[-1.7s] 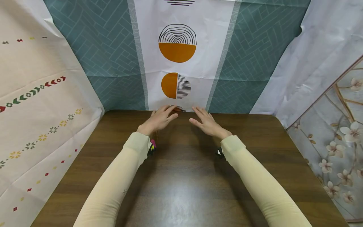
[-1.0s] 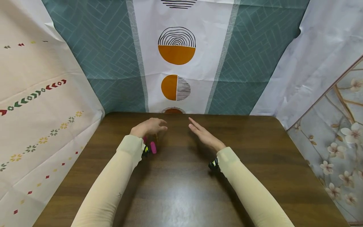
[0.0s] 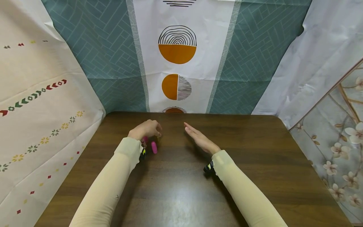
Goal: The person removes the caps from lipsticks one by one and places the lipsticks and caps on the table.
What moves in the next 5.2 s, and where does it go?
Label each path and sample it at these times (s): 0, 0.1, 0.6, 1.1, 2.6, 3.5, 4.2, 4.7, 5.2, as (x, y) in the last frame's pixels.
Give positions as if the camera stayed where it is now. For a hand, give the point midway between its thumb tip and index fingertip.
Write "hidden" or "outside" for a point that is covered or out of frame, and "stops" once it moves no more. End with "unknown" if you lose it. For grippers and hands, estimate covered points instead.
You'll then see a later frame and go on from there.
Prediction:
gold lipstick body: (159, 140) (159, 140) (159, 140) (161, 139) (170, 137) (177, 137) (182, 135) (183, 133) (189, 133)
gold lipstick cap: hidden hidden hidden (160, 135) (168, 133) (175, 131) (182, 128) (184, 127) (190, 126)
left hand: (159, 134) (159, 134) (157, 136) (160, 133) (169, 130) (177, 128) (185, 123) (187, 120) (193, 119)
right hand: (183, 125) (183, 126) (182, 126) (179, 126) (170, 135) (174, 136) (179, 134) (180, 133) (187, 132)

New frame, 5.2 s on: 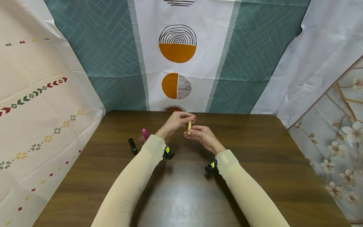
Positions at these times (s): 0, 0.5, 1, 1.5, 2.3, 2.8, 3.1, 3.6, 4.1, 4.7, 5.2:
gold lipstick body: (189, 131) (192, 131) (191, 131) (188, 131) (193, 130) (203, 127) (210, 126) (218, 126) (220, 128) (221, 133) (222, 135)
gold lipstick cap: (189, 124) (192, 124) (191, 124) (188, 119) (188, 119) (194, 123) (199, 125) (204, 130) (208, 133) (211, 138) (215, 138)
left hand: (193, 118) (195, 117) (193, 118) (190, 114) (190, 113) (196, 117) (201, 119) (206, 124) (211, 128) (215, 135) (218, 137)
right hand: (187, 130) (189, 129) (188, 129) (187, 134) (191, 133) (201, 131) (208, 130) (215, 129) (218, 131) (219, 135) (220, 139)

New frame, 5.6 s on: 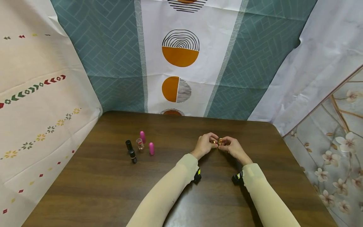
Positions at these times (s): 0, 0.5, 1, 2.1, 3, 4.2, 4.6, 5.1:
left hand: (217, 142) (217, 143) (217, 138) (195, 127) (181, 126) (158, 138) (158, 145) (156, 147)
right hand: (218, 145) (217, 145) (218, 143) (205, 127) (193, 128) (180, 135) (177, 140) (176, 142)

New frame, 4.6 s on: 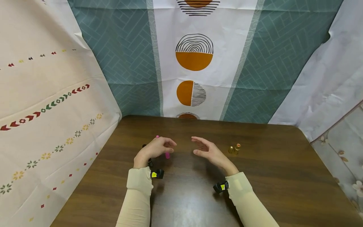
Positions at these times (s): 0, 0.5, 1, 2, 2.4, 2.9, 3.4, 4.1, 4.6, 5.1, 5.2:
pink lipstick body: (168, 156) (168, 156) (168, 156) (180, 158) (183, 156) (188, 154) (195, 153) (201, 147) (206, 145) stops
pink lipstick cap: (167, 150) (167, 150) (168, 150) (177, 149) (181, 148) (188, 145) (194, 144) (201, 139) (206, 136) stops
left hand: (173, 149) (171, 152) (169, 152) (180, 150) (183, 147) (190, 143) (198, 139) (203, 133) (207, 130) (209, 128) (210, 127)
right hand: (191, 145) (190, 147) (186, 152) (181, 155) (181, 156) (186, 154) (193, 151) (199, 145) (203, 143) (205, 141) (205, 140)

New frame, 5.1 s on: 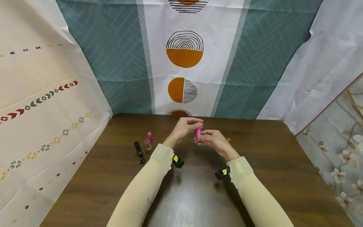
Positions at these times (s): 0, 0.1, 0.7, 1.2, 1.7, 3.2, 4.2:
pink lipstick body: (198, 138) (198, 137) (199, 136) (199, 135) (203, 132) (213, 131) (210, 138)
pink lipstick cap: (199, 131) (199, 130) (200, 128) (201, 128) (196, 120) (205, 132) (205, 142)
left hand: (200, 123) (201, 122) (202, 122) (202, 121) (196, 115) (207, 127) (207, 139)
right hand: (196, 136) (197, 135) (197, 134) (198, 135) (200, 135) (211, 133) (209, 141)

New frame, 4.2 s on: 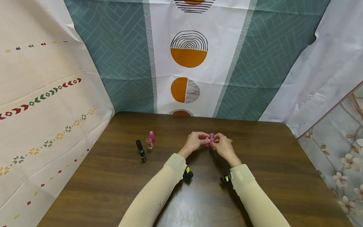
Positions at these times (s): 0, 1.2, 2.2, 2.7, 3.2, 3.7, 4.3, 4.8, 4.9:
left hand: (209, 139) (209, 141) (210, 139) (207, 130) (199, 128) (193, 128) (184, 123) (173, 122) (171, 122)
right hand: (211, 141) (210, 143) (211, 141) (213, 130) (206, 131) (197, 131) (189, 132) (186, 134) (186, 134)

